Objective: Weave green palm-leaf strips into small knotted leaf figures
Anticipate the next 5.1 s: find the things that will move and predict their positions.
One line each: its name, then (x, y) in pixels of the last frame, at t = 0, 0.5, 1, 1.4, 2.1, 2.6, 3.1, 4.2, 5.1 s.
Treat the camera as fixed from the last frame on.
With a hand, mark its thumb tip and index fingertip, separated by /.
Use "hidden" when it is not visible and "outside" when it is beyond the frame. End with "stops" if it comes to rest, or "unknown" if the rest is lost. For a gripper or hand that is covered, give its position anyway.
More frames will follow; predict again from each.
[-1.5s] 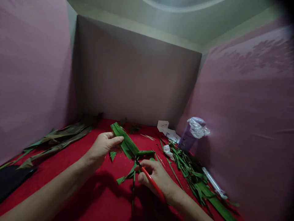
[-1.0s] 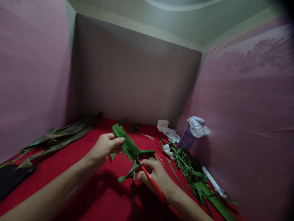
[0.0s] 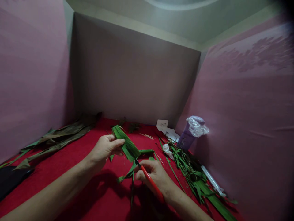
red-handled scissors: (148, 177) (148, 178) (148, 176) (160, 157) (171, 166) stops
short wide palm-leaf piece: (126, 143) (127, 143) (124, 142) (121, 138) (137, 160) (140, 160) (141, 161) (138, 153) (138, 152)
left hand: (126, 141)/(127, 142) (127, 141)/(126, 142) (125, 139)/(123, 141) (123, 137)/(120, 139) (139, 159)/(139, 162) (140, 158)/(141, 159) (140, 159)/(141, 160) (140, 155)/(140, 159) (140, 152)/(140, 159)
right hand: (133, 174)/(134, 176) (134, 175)/(132, 176) (135, 179)/(138, 171) (163, 155)/(163, 154) (139, 163)/(140, 165) (142, 161)/(143, 165) (142, 161)/(142, 164) (145, 164)/(139, 155) (144, 158)/(144, 160)

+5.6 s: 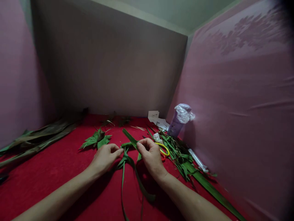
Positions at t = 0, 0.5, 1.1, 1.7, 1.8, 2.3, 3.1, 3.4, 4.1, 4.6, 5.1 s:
short wide palm-leaf piece: (133, 141) (138, 139) (124, 143) (120, 144) (120, 145) (120, 144) (120, 147) (119, 149) (120, 158) (120, 155) (124, 151)
knotted leaf figure with long tails: (125, 158) (126, 156) (127, 148) (127, 148) (126, 149) (126, 148) (127, 148) (127, 148) (130, 147) (131, 147) (134, 146)
left hand: (125, 150)/(122, 155) (130, 154)/(124, 154) (127, 152)/(125, 148) (127, 151)/(127, 147) (128, 151)/(127, 146) (126, 149)/(124, 145) (127, 150)/(123, 148) (127, 151)/(123, 151) (129, 153)/(126, 152) (130, 154)/(130, 150) (130, 154)/(132, 147)
right hand: (139, 143)/(138, 146) (142, 140)/(141, 143) (133, 147)/(133, 149) (133, 148)/(131, 151) (133, 148)/(132, 151) (135, 148)/(133, 151) (133, 151)/(131, 153) (132, 152)/(130, 153) (129, 155)/(133, 151) (129, 151)/(133, 151) (133, 148)/(135, 148)

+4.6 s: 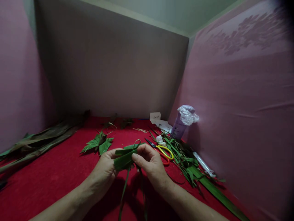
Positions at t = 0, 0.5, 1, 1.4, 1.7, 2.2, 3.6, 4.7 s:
short wide palm-leaf piece: (123, 160) (127, 155) (128, 151) (129, 150) (130, 149) (129, 150) (132, 148) (133, 149)
knotted leaf figure with long tails: (134, 151) (137, 150) (134, 154) (135, 152) (136, 153) (135, 153) (141, 151) (141, 153)
left hand: (134, 158)/(133, 154) (134, 158)/(135, 151) (130, 152)/(130, 158) (132, 152)/(132, 158) (133, 154)/(133, 159) (133, 155)/(132, 159) (127, 149)/(125, 150) (128, 157)/(129, 158)
right hand: (133, 155)/(136, 155) (136, 151)/(139, 152) (132, 158)/(135, 150) (134, 155)/(136, 150) (136, 150)/(134, 152) (136, 154)/(139, 156) (141, 146)/(144, 154) (140, 151)/(137, 154)

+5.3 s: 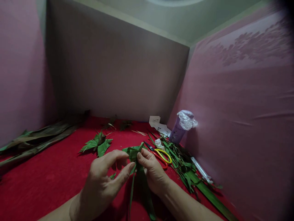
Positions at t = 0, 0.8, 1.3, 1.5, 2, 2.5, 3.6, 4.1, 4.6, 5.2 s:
left hand: (130, 164)/(130, 161) (131, 160)/(131, 161) (130, 160)/(133, 158) (130, 154)/(127, 163) (130, 154)/(128, 162) (130, 152)/(126, 161) (129, 149)/(125, 163) (127, 148)/(126, 156) (129, 157)/(131, 156) (128, 156)/(129, 153)
right hand: (136, 154)/(133, 151) (136, 152)/(137, 156) (136, 152)/(136, 158) (137, 153)/(137, 159) (137, 152)/(140, 161) stops

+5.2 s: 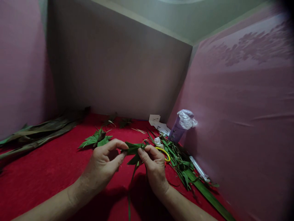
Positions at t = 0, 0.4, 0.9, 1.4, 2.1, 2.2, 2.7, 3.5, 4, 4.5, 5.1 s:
left hand: (128, 153)/(128, 150) (127, 148)/(129, 143) (134, 156)/(132, 147) (130, 151)/(125, 150) (129, 150)/(125, 149) (129, 149)/(125, 150) (130, 147)/(125, 152) (128, 142)/(124, 153) (128, 141)/(125, 152) (129, 148)/(126, 152) (128, 143)/(126, 153)

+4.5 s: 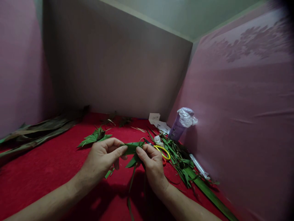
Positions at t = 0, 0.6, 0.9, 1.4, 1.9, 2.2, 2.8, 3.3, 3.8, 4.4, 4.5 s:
left hand: (128, 146)/(125, 151) (127, 141)/(125, 151) (130, 150)/(128, 152) (129, 162)/(136, 157) (131, 162)/(132, 161) (128, 151)/(126, 159) (126, 148)/(125, 155) (132, 168)/(139, 156) (128, 146)/(125, 154) (126, 143)/(124, 157) (126, 143)/(124, 157)

